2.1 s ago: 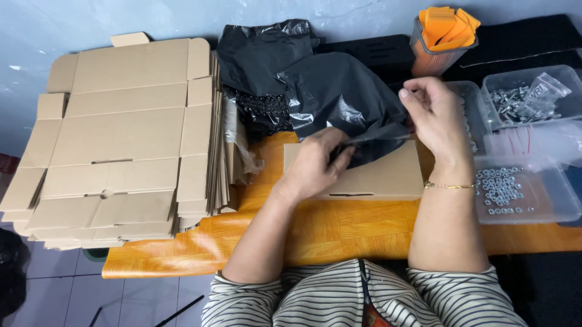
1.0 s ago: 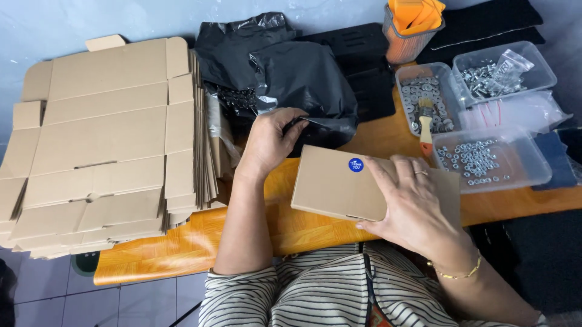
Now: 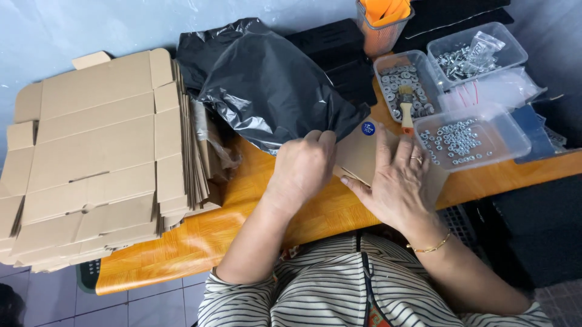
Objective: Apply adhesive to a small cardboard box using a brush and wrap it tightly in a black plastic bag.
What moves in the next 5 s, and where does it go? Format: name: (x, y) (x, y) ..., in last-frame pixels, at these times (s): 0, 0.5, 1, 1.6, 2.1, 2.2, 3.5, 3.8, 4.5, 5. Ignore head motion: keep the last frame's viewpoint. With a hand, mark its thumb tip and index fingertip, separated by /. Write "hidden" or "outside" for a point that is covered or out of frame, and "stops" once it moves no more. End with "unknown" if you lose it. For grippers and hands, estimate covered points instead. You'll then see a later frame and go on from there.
small cardboard box with blue sticker: (377, 159) (373, 162) (369, 165) (369, 164) (377, 167) (378, 168) (347, 199) (347, 220) (349, 233) hidden
black plastic mailer bag: (277, 91) (275, 95) (288, 95) (305, 92) (304, 84) (305, 84) (326, 99) (328, 126) (331, 145) (337, 170)
left hand: (330, 150)/(325, 151) (347, 137)/(347, 138) (346, 161)/(349, 155) (323, 160)/(321, 154) (345, 174)/(343, 175) (347, 176)/(343, 170) (315, 140)/(301, 123) (318, 159)/(304, 140) (311, 145)/(296, 139) (328, 168)/(310, 152)
right hand: (343, 182)/(384, 122) (344, 188)/(379, 127) (346, 187)/(362, 133) (345, 180)/(386, 129) (357, 172)/(394, 123) (356, 169)/(396, 122) (376, 122)/(363, 119) (357, 150)/(346, 151) (348, 135)/(346, 140) (346, 166)/(342, 161)

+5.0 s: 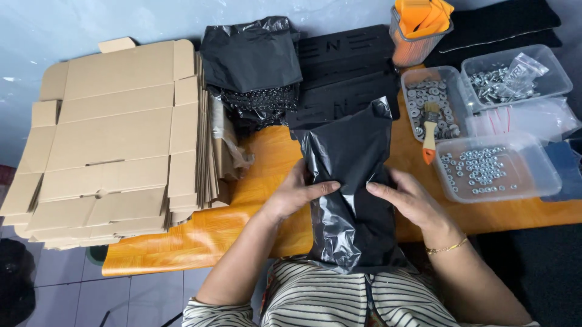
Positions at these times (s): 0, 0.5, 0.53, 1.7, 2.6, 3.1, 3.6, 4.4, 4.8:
black plastic mailer bag: (351, 186) (350, 186) (350, 186) (351, 189) (341, 176) (347, 190) (346, 168) (332, 170) (327, 164)
left hand: (342, 184)/(325, 162) (337, 154)/(322, 153) (337, 157)/(322, 155) (329, 138)/(307, 120) (292, 134)/(267, 122) (326, 175)/(314, 147) (311, 164)/(310, 141) (306, 175)/(287, 148) (342, 199)/(311, 150)
right hand: (362, 184)/(358, 177) (363, 175)/(360, 176) (363, 178)/(360, 178) (373, 175)/(360, 165) (343, 167)/(350, 163) (319, 186)/(316, 164) (297, 211)/(308, 165) (382, 174)/(400, 155) (413, 155)/(410, 152)

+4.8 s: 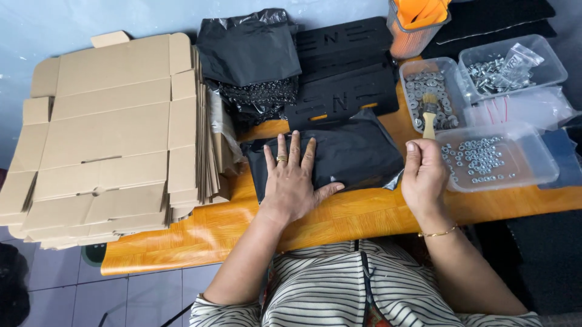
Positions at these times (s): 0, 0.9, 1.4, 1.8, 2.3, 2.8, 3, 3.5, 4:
black plastic mailer bag: (248, 47) (248, 47) (248, 47) (248, 47) (248, 47) (248, 47) (248, 47) (248, 47) (243, 63)
left hand: (343, 190)/(311, 142) (340, 176)/(308, 139) (325, 164)/(303, 134) (326, 163)/(305, 133) (324, 157)/(296, 135) (324, 151)/(297, 128) (324, 149)/(295, 118) (317, 142)/(278, 131) (320, 84)/(265, 69)
right hand: (413, 146)/(409, 143) (395, 170)/(403, 172) (320, 166)/(329, 135) (327, 150)/(338, 124) (351, 125)/(358, 118) (342, 157)/(355, 129) (356, 153)/(371, 127) (343, 159)/(352, 130) (343, 157)/(352, 128)

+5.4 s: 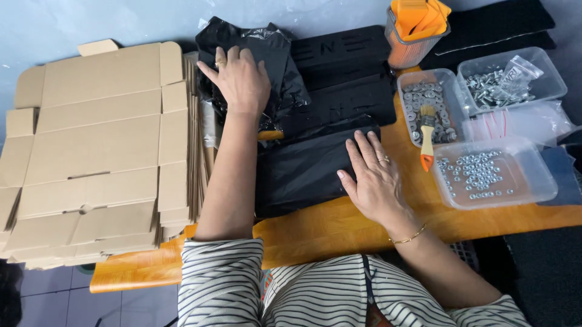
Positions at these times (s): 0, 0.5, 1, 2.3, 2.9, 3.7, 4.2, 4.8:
black plastic mailer bag: (311, 168) (317, 163) (315, 166) (323, 170) stops
black slotted plate with N cutout: (338, 105) (338, 105) (338, 105) (338, 105) (335, 96) (336, 89) (338, 86) (339, 70)
left hand: (260, 64)/(248, 61) (312, 180)/(308, 153) (301, 180)/(273, 153) (309, 177)/(287, 151) stops
right hand: (339, 172)/(348, 142) (310, 184)/(312, 155) (341, 160)/(366, 129) (334, 121)/(339, 131) (323, 134)/(324, 111) (320, 115)/(317, 85) (322, 97)/(314, 81) (320, 89)/(314, 77)

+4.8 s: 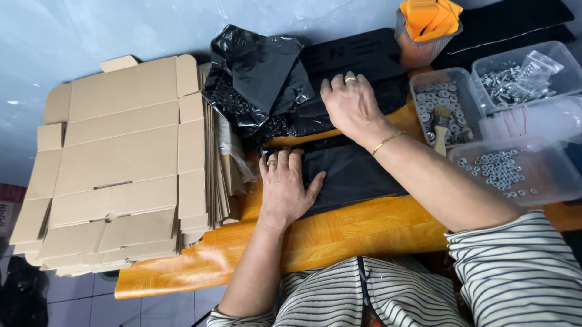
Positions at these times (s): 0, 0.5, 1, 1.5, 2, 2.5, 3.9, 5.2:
black slotted plate with N cutout: (350, 74) (352, 57) (351, 56) (348, 54) stops
left hand: (325, 177)/(300, 154) (323, 177)/(299, 154) (322, 173)/(298, 152) (322, 173)/(299, 153) (322, 172)/(299, 151) (312, 169)/(298, 150) (279, 155)/(262, 146) (293, 161)/(270, 159)
right hand: (332, 94)/(325, 83) (333, 85)/(327, 72) (349, 75)/(340, 62) (350, 64)/(342, 35) (319, 103)/(327, 68) (364, 153)/(380, 124) (374, 146)/(396, 118) (407, 165)/(415, 150)

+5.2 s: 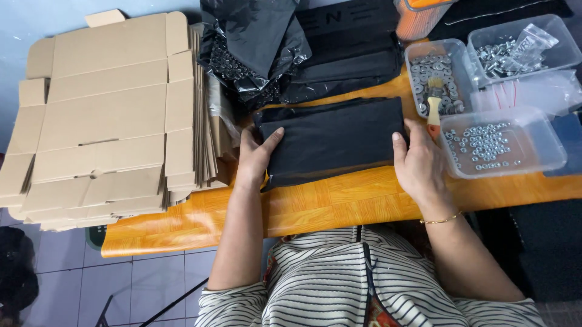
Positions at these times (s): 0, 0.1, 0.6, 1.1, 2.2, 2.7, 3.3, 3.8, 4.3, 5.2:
black plastic mailer bag: (331, 142) (330, 139) (336, 144) (338, 144) (339, 140) (342, 137) (345, 129) (337, 132) (348, 127) (341, 135)
left hand: (283, 125)/(261, 125) (285, 127)/(261, 126) (263, 121)/(265, 131) (255, 123)/(260, 128) (258, 113)/(261, 122) (282, 123)/(246, 111) (320, 154)/(309, 128) (321, 156)/(313, 123) stops
right hand: (397, 133)/(406, 119) (406, 132)/(407, 121) (414, 138)/(418, 127) (414, 148)/(411, 145) (424, 148)/(419, 141) (415, 158)/(424, 141) (326, 186)/(333, 151) (357, 138)/(381, 105) (296, 168)/(303, 126) (320, 111)/(335, 113)

